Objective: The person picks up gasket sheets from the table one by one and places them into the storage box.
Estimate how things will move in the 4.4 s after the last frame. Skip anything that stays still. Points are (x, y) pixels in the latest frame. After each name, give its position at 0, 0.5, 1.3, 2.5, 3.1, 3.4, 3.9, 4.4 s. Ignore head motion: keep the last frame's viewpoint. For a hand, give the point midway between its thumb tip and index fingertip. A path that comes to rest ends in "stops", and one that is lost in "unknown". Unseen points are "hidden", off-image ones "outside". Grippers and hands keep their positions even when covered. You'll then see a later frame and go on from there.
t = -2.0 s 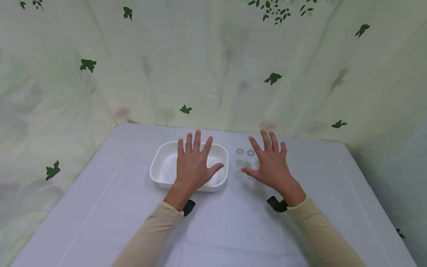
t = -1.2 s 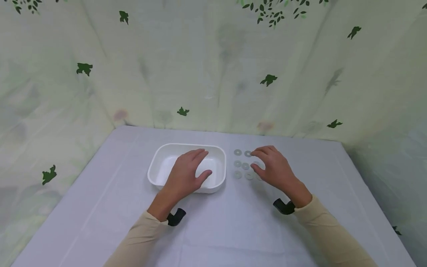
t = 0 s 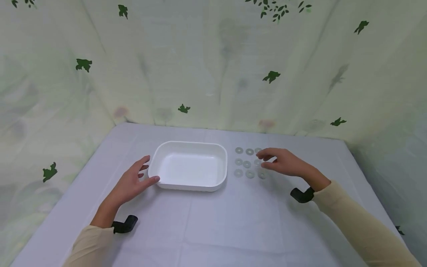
silver ring gasket: (258, 151) (258, 151) (259, 150) (258, 147) (241, 136) (231, 133) (202, 138) (178, 148)
right hand: (253, 161) (255, 153) (253, 149) (250, 147) (233, 137) (222, 134) (195, 138) (172, 148)

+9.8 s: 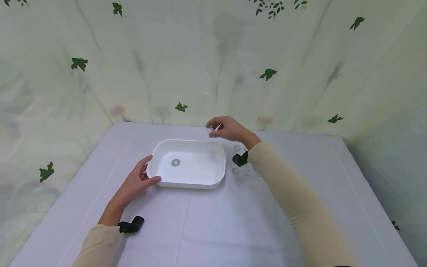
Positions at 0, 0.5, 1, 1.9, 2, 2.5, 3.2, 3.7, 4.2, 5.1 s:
silver ring gasket: (209, 131) (190, 137) (185, 142) (187, 158) stops
silver ring gasket: (260, 172) (260, 172) (260, 172) (260, 172) (260, 172) (260, 172) (260, 172) (260, 172) (260, 173) (242, 145)
right hand: (201, 132) (183, 139) (179, 143) (189, 141) (196, 143) (235, 151) (251, 174) (252, 174) (254, 174) (235, 147)

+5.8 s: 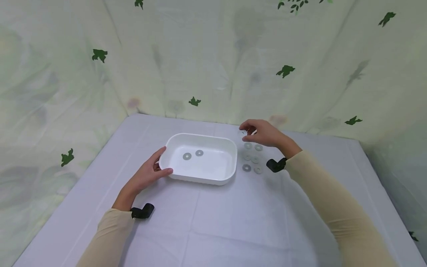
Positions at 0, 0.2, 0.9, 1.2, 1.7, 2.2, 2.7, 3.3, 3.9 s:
silver ring gasket: (242, 133) (236, 134) (207, 147) (206, 148) (210, 157) stops
right hand: (235, 135) (229, 135) (201, 147) (199, 150) (209, 141) (249, 135) (255, 136) (263, 137) (253, 144)

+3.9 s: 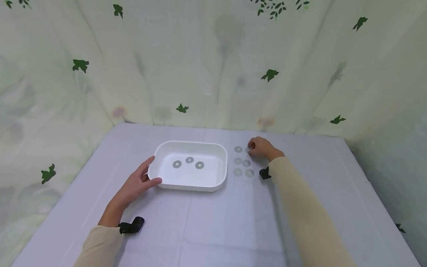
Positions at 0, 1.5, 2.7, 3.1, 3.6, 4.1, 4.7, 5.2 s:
silver ring gasket: (248, 150) (233, 133) (212, 149) (212, 149) (215, 166) stops
right hand: (243, 149) (225, 134) (204, 150) (203, 149) (228, 144) (232, 151) (232, 152) (228, 146)

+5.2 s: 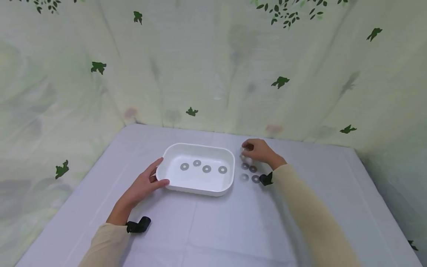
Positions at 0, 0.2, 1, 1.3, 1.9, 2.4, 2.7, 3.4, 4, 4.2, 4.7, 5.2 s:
silver ring gasket: (244, 150) (242, 147) (217, 159) (214, 166) (214, 169) (212, 179) stops
silver ring gasket: (256, 179) (256, 179) (256, 179) (256, 179) (256, 179) (256, 179) (256, 179) (257, 179) (253, 177) (253, 174) (254, 163) (245, 155)
right hand: (236, 150) (234, 148) (209, 160) (207, 166) (207, 167) (242, 164) (256, 177) (252, 180) (246, 178) (246, 175) (247, 165) (238, 157)

